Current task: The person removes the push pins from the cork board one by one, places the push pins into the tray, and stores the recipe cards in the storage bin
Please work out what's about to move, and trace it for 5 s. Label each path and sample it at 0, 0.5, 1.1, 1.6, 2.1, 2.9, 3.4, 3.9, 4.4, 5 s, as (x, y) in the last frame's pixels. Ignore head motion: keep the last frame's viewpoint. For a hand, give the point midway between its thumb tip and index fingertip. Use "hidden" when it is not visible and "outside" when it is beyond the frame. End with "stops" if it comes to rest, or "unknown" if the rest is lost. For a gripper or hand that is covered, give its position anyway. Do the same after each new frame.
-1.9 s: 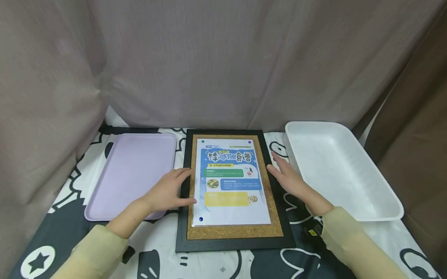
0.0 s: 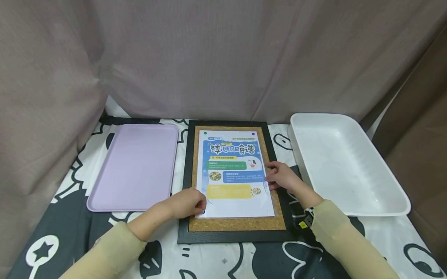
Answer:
blue push pin: hidden hidden hidden hidden (181, 164) (161, 147) (157, 140) (159, 144) stops
left hand: (211, 211) (211, 211) (210, 206) (200, 182) (186, 165) (168, 147) (163, 141) (164, 145) (164, 147) (163, 143)

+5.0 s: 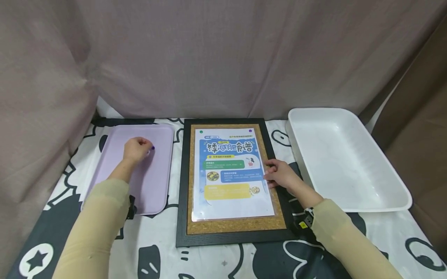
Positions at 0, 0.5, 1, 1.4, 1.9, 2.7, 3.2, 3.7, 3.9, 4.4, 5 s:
green push pin: (201, 131) (201, 131) (201, 131) (201, 131) hidden hidden hidden hidden hidden (180, 132) (164, 141)
left hand: (158, 144) (171, 125) (195, 124) (207, 128) (207, 133) (209, 134) (206, 131) (203, 130) (200, 129) (186, 133) (171, 141)

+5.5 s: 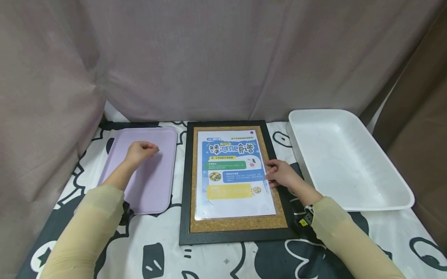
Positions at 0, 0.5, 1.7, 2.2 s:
green push pin: (159, 150) (153, 159) (153, 158) hidden
left hand: (165, 149) (160, 157) (180, 128) (212, 121)

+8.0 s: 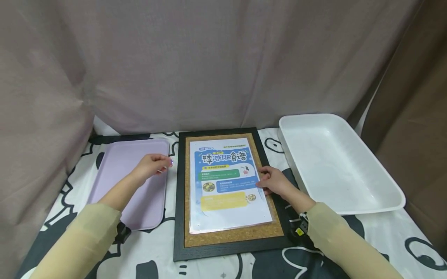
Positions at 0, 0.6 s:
right hand: (265, 175) (273, 167)

